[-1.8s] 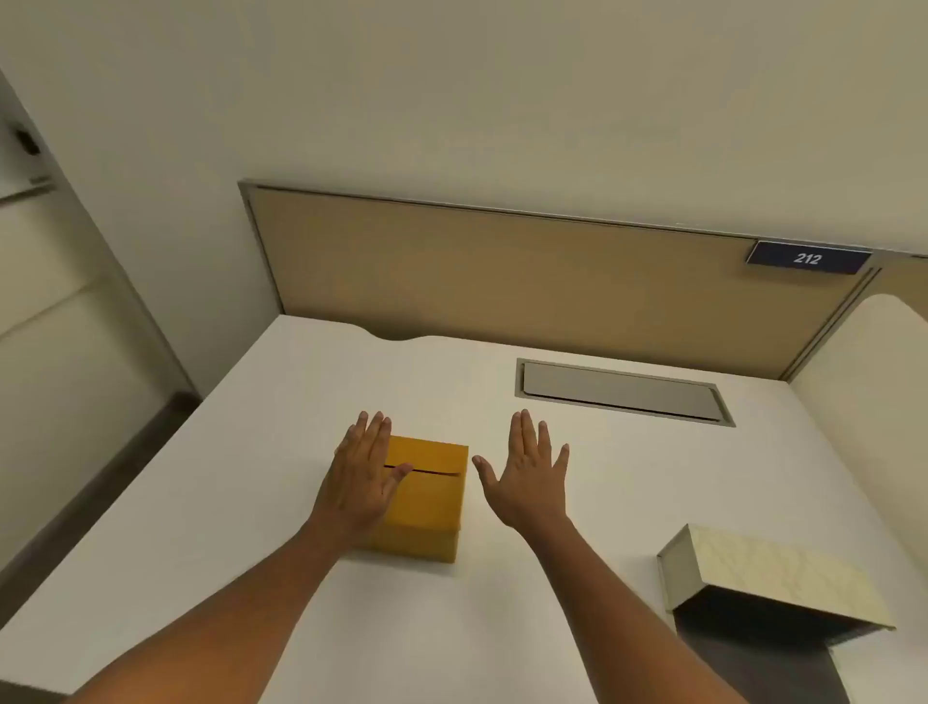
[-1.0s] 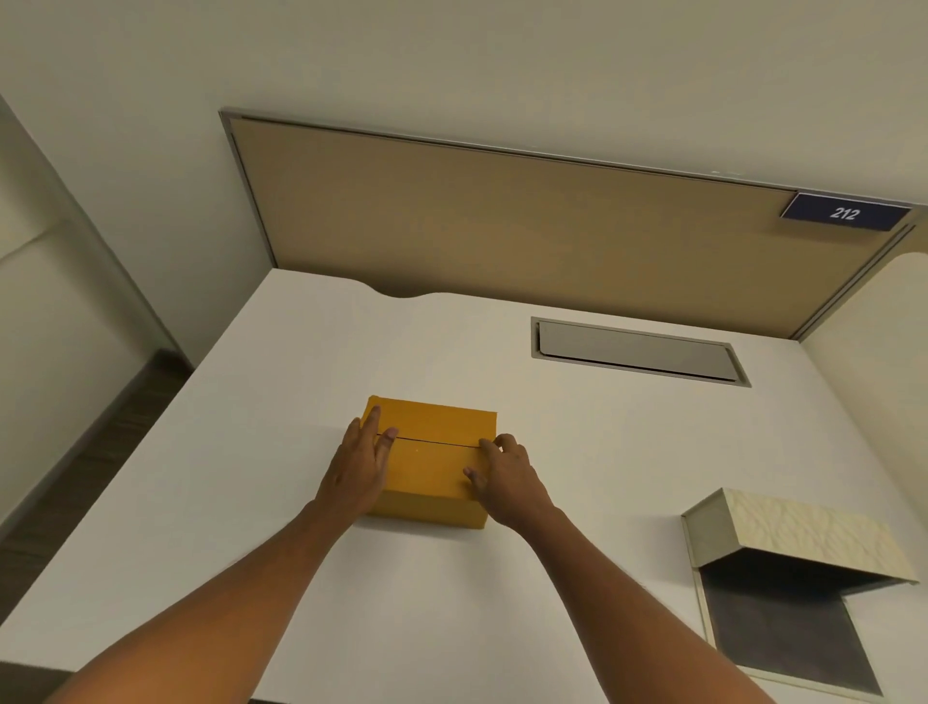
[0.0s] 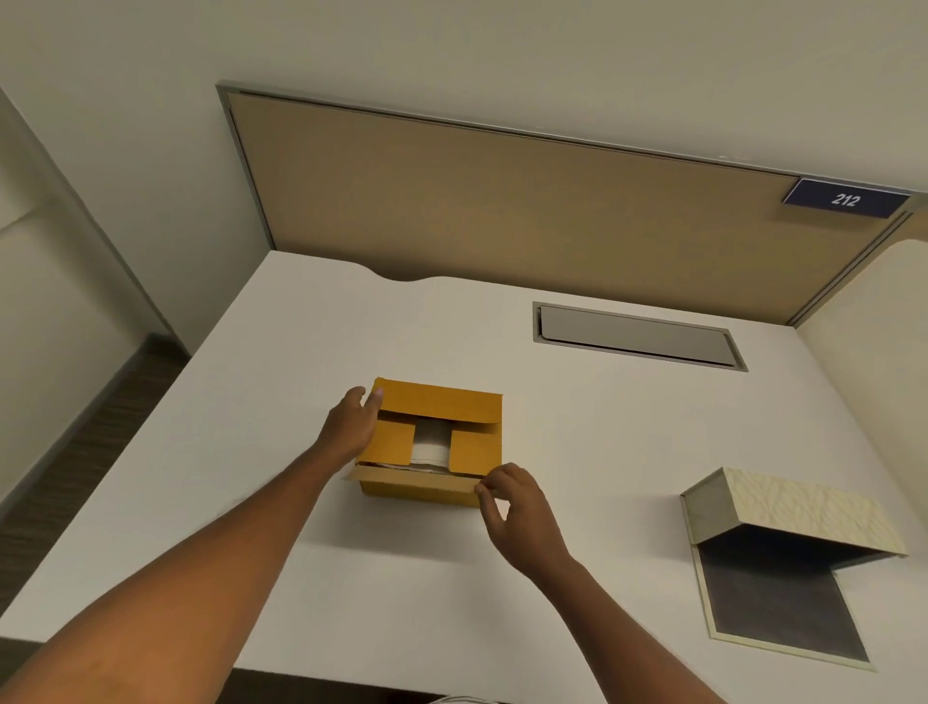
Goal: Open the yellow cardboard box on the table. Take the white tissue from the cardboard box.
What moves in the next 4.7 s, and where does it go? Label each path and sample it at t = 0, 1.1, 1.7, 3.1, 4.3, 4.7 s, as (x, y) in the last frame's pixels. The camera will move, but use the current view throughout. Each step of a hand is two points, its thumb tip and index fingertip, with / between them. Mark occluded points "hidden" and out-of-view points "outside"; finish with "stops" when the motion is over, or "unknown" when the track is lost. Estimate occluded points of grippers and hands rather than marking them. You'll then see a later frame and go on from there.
left hand: (378, 387)/(365, 390) (399, 382)/(402, 356) (438, 403)/(407, 356) (408, 391)/(382, 359) (351, 420)/(352, 430) (356, 403)/(342, 392)
right hand: (478, 488)/(477, 494) (460, 488)/(451, 448) (452, 475)/(446, 439) (506, 453)/(515, 475) (503, 449)/(502, 457) (499, 438)/(507, 446)

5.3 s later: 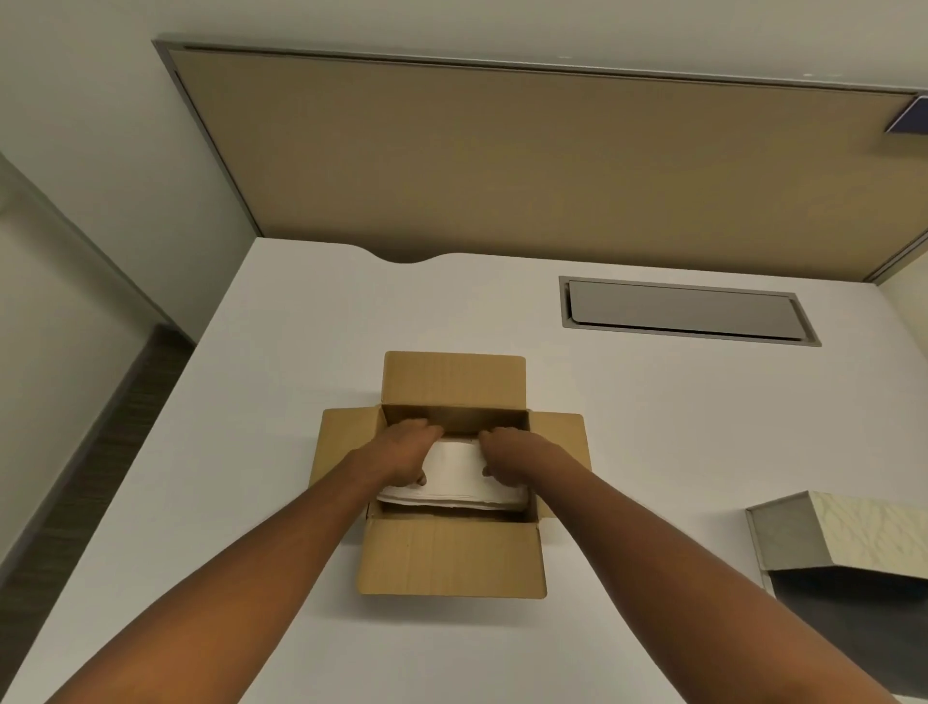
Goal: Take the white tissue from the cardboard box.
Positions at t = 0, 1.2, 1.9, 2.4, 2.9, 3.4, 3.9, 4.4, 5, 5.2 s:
stack of white tissues: (454, 473) (452, 483) (452, 487) (453, 487) (454, 486) (452, 484) (460, 475) (456, 455) (457, 439) (465, 448)
left hand: (424, 481)/(439, 428) (416, 498)/(421, 452) (416, 502)/(422, 457) (420, 502)/(435, 453) (419, 502)/(442, 450) (416, 498)/(437, 453) (423, 491)/(440, 443) (418, 474)/(430, 420) (410, 451)/(396, 393) (415, 453)/(402, 423)
right hand: (486, 470)/(484, 444) (481, 485)/(485, 443) (481, 496)/(477, 462) (471, 502)/(470, 470) (468, 495)/(469, 471) (470, 501)/(463, 466) (489, 481)/(473, 440) (497, 456)/(486, 427) (512, 426)/(518, 402) (517, 437)/(535, 413)

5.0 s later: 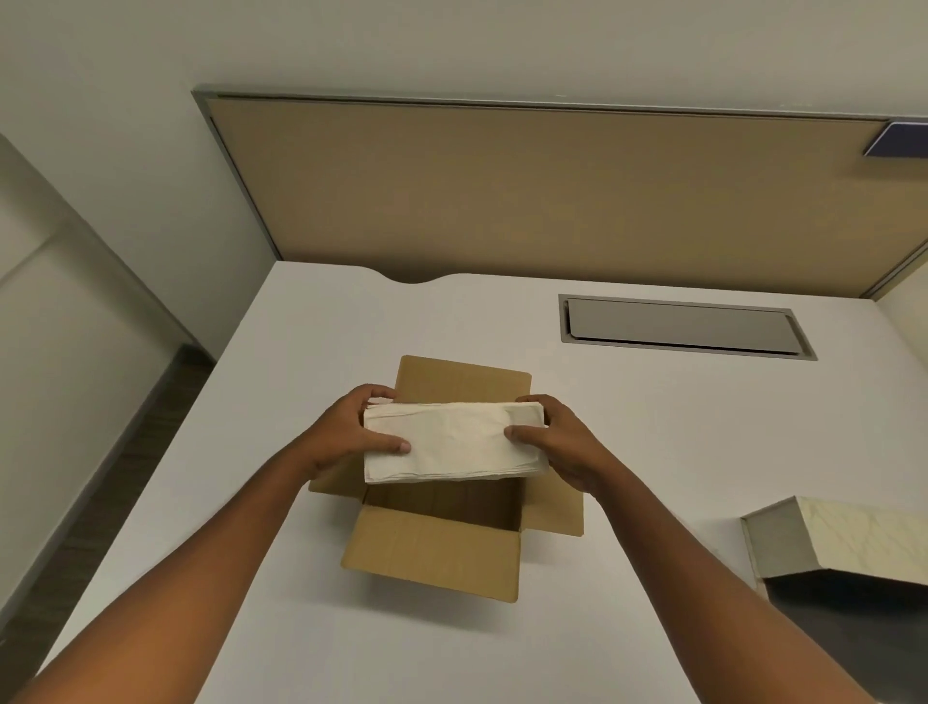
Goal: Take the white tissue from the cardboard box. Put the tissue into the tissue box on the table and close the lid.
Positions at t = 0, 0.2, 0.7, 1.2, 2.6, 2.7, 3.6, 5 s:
stack of white tissues: (454, 441) (462, 456) (513, 506) (658, 574) (923, 644) (922, 642) (918, 644) outside
cream patterned tissue box: (844, 568) (844, 568) (844, 568) (844, 568) (844, 568) (844, 568) (844, 568) (879, 559)
left hand: (409, 451)/(398, 399) (414, 453)/(403, 426) (462, 477)/(453, 457) (578, 527)/(558, 521) (856, 639)/(791, 603) (854, 633)/(785, 599) (808, 595)/(749, 587) (797, 516)/(757, 540)
right hand: (505, 429)/(512, 408) (509, 440)/(527, 419) (567, 489)/(567, 480) (693, 552)/(694, 525) outside outside outside outside

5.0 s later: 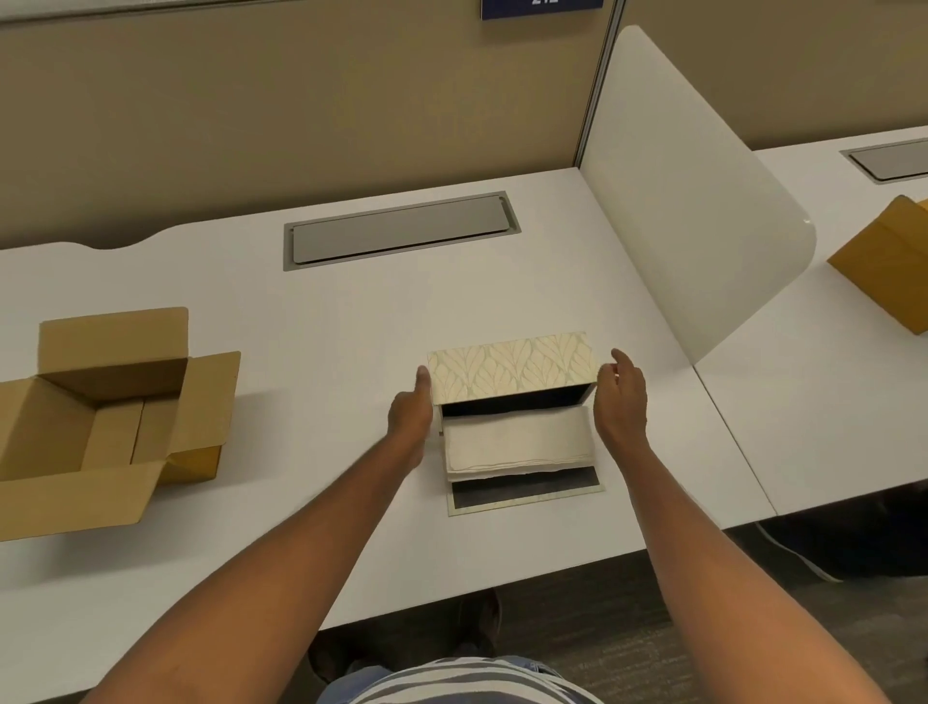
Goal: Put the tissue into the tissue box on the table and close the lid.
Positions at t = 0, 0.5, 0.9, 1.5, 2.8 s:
cream patterned tissue box: (513, 385) (514, 386) (515, 395) (526, 422) (525, 449)
left hand: (419, 369)/(421, 400) (458, 389)/(422, 407) (460, 409)/(425, 393) (461, 443)/(465, 385) (468, 541)/(471, 499)
right hand: (607, 367)/(613, 350) (572, 370)/(601, 335) (579, 386)/(574, 338) (590, 427)/(583, 381) (594, 489)/(592, 462)

